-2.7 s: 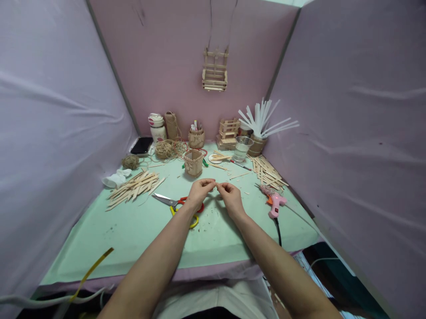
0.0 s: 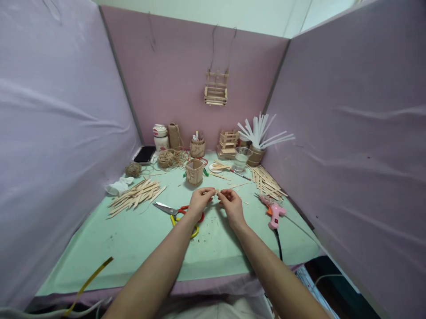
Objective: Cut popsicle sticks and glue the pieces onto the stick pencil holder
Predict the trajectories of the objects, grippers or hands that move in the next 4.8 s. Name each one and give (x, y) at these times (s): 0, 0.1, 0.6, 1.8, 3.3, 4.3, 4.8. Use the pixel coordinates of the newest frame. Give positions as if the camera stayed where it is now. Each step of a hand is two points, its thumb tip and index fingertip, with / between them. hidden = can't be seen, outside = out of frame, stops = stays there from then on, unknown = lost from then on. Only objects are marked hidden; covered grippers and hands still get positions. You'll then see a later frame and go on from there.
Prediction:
small wooden stick decoration: (217, 191) (217, 192) (219, 191) (218, 194) (220, 193) (203, 181) (184, 177)
left hand: (217, 190)/(216, 191) (217, 190)/(216, 191) (212, 185)/(210, 185) (217, 191)/(216, 193) (220, 192)/(219, 194) (203, 181)/(202, 182) (184, 178)/(182, 178)
right hand: (219, 192)/(221, 192) (218, 192)/(222, 193) (220, 191)/(226, 191) (219, 193)/(224, 191) (221, 192)/(228, 191) (220, 194)/(220, 195) (190, 228)/(188, 230)

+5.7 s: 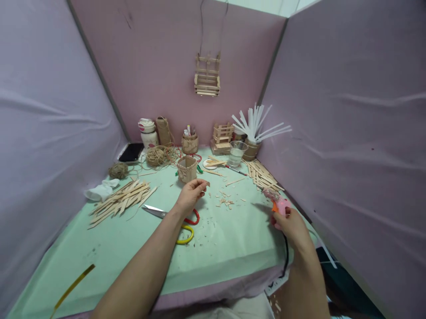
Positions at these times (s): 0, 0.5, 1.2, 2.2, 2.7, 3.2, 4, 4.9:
pink hot glue gun: (281, 206) (258, 205) (228, 218) (224, 216) (225, 214) (225, 214) (225, 214) (286, 209)
small wooden stick decoration: (209, 184) (200, 186) (190, 200) (186, 204) (186, 203) (186, 204) (186, 204) (203, 188)
left hand: (209, 183)/(207, 185) (201, 184)/(200, 186) (195, 202)/(185, 201) (196, 207)/(186, 204) (196, 206)/(186, 205) (196, 208)/(186, 205) (197, 208)/(186, 205) (201, 184)/(202, 187)
right hand: (272, 212)/(273, 214) (250, 213)/(245, 212) (222, 227)/(215, 223) (220, 227)/(216, 230) (220, 226)/(218, 231) (221, 226)/(219, 232) (221, 227)/(220, 233) (277, 206)/(275, 215)

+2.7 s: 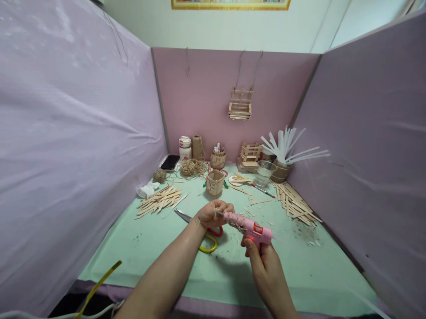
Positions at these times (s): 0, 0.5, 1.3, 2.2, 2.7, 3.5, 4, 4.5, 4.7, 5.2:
pink hot glue gun: (252, 229) (252, 229) (252, 229) (325, 243) (316, 240) (303, 235) stops
small wooden stick decoration: (216, 211) (216, 212) (216, 212) (231, 200) (238, 201) (237, 204) (242, 191) (236, 183) stops
left hand: (225, 215)/(215, 213) (225, 217)/(215, 213) (226, 217)/(215, 213) (230, 196)/(230, 199) (239, 200)/(237, 202) (237, 202)/(236, 205) (222, 192)/(217, 188) (224, 193)/(204, 172) (223, 192)/(204, 171) (228, 192)/(217, 179)
right hand: (247, 239)/(243, 245) (248, 238)/(244, 246) (248, 239)/(246, 247) (313, 236)/(310, 246) unknown

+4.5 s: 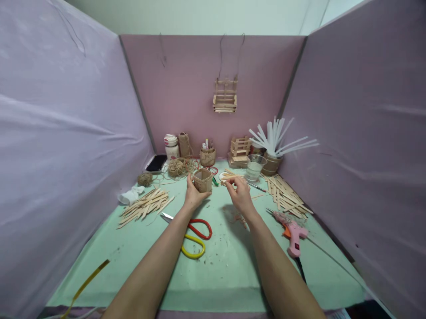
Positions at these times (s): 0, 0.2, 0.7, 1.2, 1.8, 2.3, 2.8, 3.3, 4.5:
square popsicle stick pencil holder: (202, 181) (203, 181) (207, 188) (213, 199) stops
small wooden stick decoration: (223, 182) (223, 182) (220, 179) (221, 191) (220, 192) stops
left hand: (212, 192)/(191, 172) (211, 191)/(191, 171) (214, 192)/(204, 178) (219, 205)/(214, 189) (221, 201)/(215, 188) stops
right hand: (227, 182)/(226, 185) (226, 183)/(225, 185) (225, 179)/(225, 183) (222, 188)/(222, 193) (222, 189)/(221, 193) (221, 190)/(221, 194) (222, 190)/(221, 194) (222, 191)/(221, 195) (219, 192)/(225, 184)

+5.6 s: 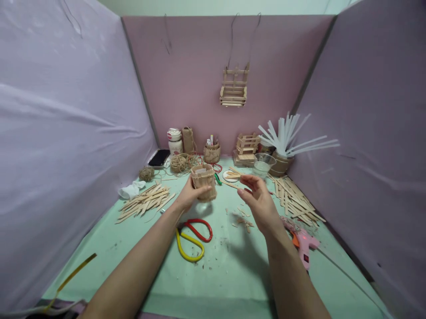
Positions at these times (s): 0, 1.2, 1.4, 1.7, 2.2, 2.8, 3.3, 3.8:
tiny cut popsicle stick piece: hidden hidden hidden hidden hidden (240, 206) (234, 215) (233, 219)
left hand: (212, 188)/(205, 173) (232, 201)/(236, 210) (232, 206)/(236, 203) (207, 188)/(213, 192) (222, 200)/(224, 203) (226, 208)/(228, 209) (233, 211)/(234, 216) (236, 215)/(233, 217)
right hand: (238, 188)/(243, 178) (280, 221)/(274, 222) (273, 222)/(267, 224) (254, 217)/(250, 216) (268, 219)/(265, 221) (242, 205)/(240, 209) (236, 210)/(236, 215) (265, 218)/(264, 221)

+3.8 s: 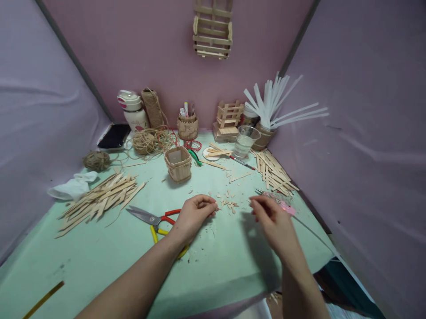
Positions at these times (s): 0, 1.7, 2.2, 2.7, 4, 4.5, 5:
pink hot glue gun: (285, 206) (251, 212) (250, 215) (250, 215) (249, 217) (293, 207) (280, 202)
tiny cut popsicle stick piece: (217, 207) (211, 200) (212, 200) (213, 200) (210, 201) (211, 196) (212, 196)
left hand: (221, 203)/(217, 204) (215, 197)/(210, 198) (216, 198)/(211, 199) (216, 199)/(211, 200) (215, 198)/(211, 198) stops
right hand: (253, 202)/(249, 203) (244, 220)/(238, 221) (243, 224)/(238, 225) (245, 224)/(241, 224) (242, 226)/(239, 224) (282, 206)/(283, 216) (275, 207)/(275, 205)

